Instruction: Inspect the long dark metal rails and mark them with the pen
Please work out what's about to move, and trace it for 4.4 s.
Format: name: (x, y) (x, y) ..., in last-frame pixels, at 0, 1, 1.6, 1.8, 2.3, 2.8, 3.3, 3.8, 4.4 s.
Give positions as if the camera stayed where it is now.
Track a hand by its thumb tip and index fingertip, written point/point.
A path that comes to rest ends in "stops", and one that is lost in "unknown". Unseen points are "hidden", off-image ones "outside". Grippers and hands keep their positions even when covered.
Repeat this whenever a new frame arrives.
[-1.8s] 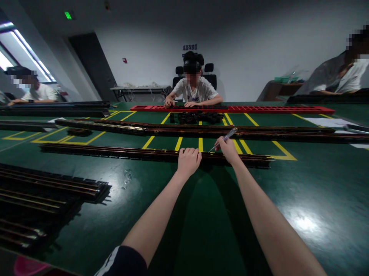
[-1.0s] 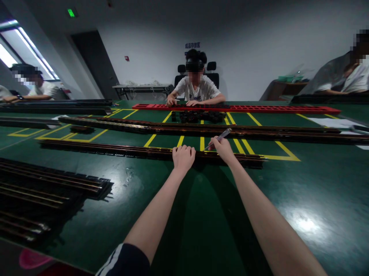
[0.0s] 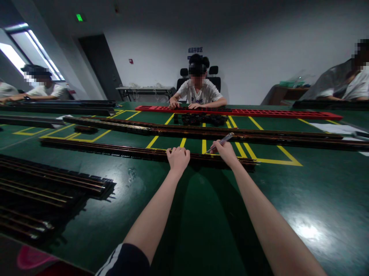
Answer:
gray marking pen: (223, 142) (226, 142) (226, 143) (226, 143) (228, 145) (227, 146) (228, 144) (230, 144) (236, 144)
left hand: (186, 149)/(187, 154) (197, 152)/(196, 156) (197, 152)/(196, 156) (197, 152)/(196, 156) (197, 152)/(196, 154) (203, 154)/(202, 155) stops
right hand: (212, 143)/(211, 148) (218, 142)/(217, 148) (213, 142)/(217, 149) (212, 144)/(217, 149) (214, 148)/(216, 151) (213, 147)/(215, 151) (215, 146)/(217, 150) (218, 145)/(219, 151) (223, 146)/(224, 151)

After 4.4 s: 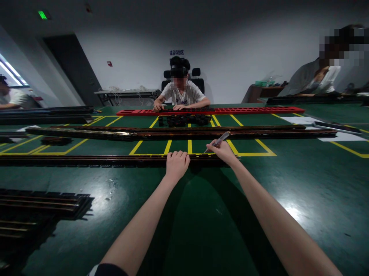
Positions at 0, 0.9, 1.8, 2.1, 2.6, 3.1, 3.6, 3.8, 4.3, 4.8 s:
long dark metal rail: (130, 160) (128, 161) (125, 161) (124, 161) (125, 161) (124, 161) (122, 162) (122, 161) stops
left hand: (188, 155)/(188, 157) (188, 155)/(189, 157) (181, 152)/(181, 156) (186, 154)/(186, 155) (193, 157)/(192, 156) (192, 155)/(191, 156) (187, 154)/(187, 158) (187, 153)/(186, 158) (183, 153)/(184, 158) (181, 153)/(183, 158)

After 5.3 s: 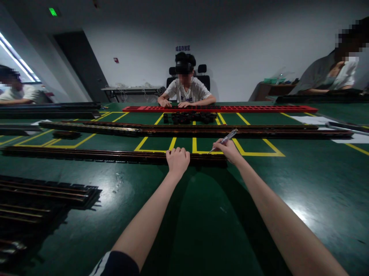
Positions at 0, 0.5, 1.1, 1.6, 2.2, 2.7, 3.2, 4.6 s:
gray marking pen: (225, 140) (226, 140) (226, 139) (223, 140) (224, 140) (228, 141) (233, 140) (246, 145)
long dark metal rail: (126, 157) (126, 157) (126, 157) (123, 157) (123, 157) (123, 157) (123, 157) (118, 158)
left hand: (186, 150)/(186, 155) (186, 150)/(187, 154) (199, 155)/(198, 154) (194, 150)/(192, 155) (192, 150)/(191, 155) (192, 150)/(191, 155) (192, 150)/(190, 155) (195, 151)/(191, 154)
right hand: (212, 144)/(214, 147) (213, 143)/(216, 146) (213, 143)/(215, 147) (210, 143)/(213, 148) (211, 143)/(214, 148) (216, 143)/(219, 147) (220, 142)/(224, 147) (233, 142)/(238, 147)

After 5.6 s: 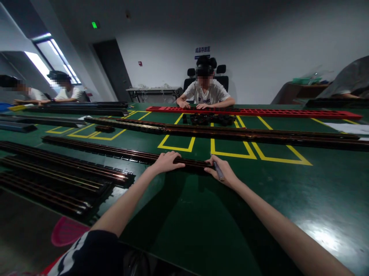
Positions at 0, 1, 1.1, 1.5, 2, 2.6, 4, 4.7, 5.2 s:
gray marking pen: (218, 169) (153, 167) (153, 167) (136, 170) (142, 172) (233, 155) (251, 146) (258, 153) (261, 153)
long dark metal rail: (131, 155) (82, 153) (81, 153) (71, 151) (70, 151) (90, 142) stops
long dark metal rail: (262, 138) (262, 138) (262, 138) (262, 138) (262, 138) (262, 138) (253, 142) (265, 152) (271, 157)
left hand: (184, 163)/(180, 159) (119, 155)/(117, 152) (119, 155)/(116, 151) (123, 156)/(121, 154) (125, 157)/(126, 157) (198, 159)/(199, 155) (197, 141)/(197, 133) (195, 151)/(194, 141) (197, 151)/(197, 142)
right hand: (205, 169)/(210, 167) (148, 166)/(149, 164) (148, 165)/(149, 163) (130, 168)/(131, 166) (138, 170)/(138, 168) (229, 149)/(228, 153) (249, 147)/(248, 140) (255, 153)/(255, 150) (257, 150)/(261, 148)

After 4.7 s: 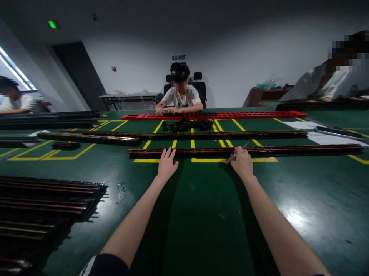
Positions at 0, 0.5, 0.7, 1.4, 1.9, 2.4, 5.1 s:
gray marking pen: (235, 156) (237, 156) (224, 156) (200, 159) (203, 157) stops
long dark metal rail: (242, 152) (247, 156) (245, 156) (240, 156) stops
left hand: (176, 160)/(175, 149) (178, 160)/(177, 150) (179, 159)/(177, 151) (177, 159)/(178, 152) (178, 160)/(180, 155) (180, 160)/(182, 156) unknown
right hand: (233, 155)/(232, 152) (234, 153)/(237, 150) (221, 153)/(222, 148) (192, 158)/(197, 156) (195, 158)/(202, 155) (199, 161)/(199, 155) (204, 160)/(201, 158)

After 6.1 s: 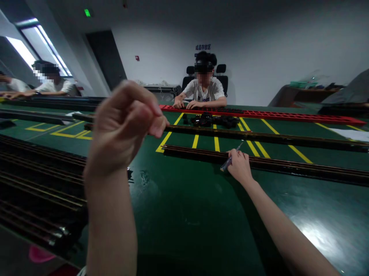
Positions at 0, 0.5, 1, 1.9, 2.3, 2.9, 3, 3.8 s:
gray marking pen: (229, 160) (229, 160) (220, 159) (182, 149) (182, 149) (183, 148) stops
long dark metal rail: (274, 166) (266, 165) (256, 164) (244, 161) stops
left hand: (166, 107)/(162, 117) (160, 146)/(161, 148) (162, 147)/(165, 152) stops
right hand: (230, 161)/(227, 158) (230, 160)/(227, 158) (214, 155)/(212, 151) (170, 146)/(172, 149) (170, 148)/(172, 149) (173, 148)/(173, 149) stops

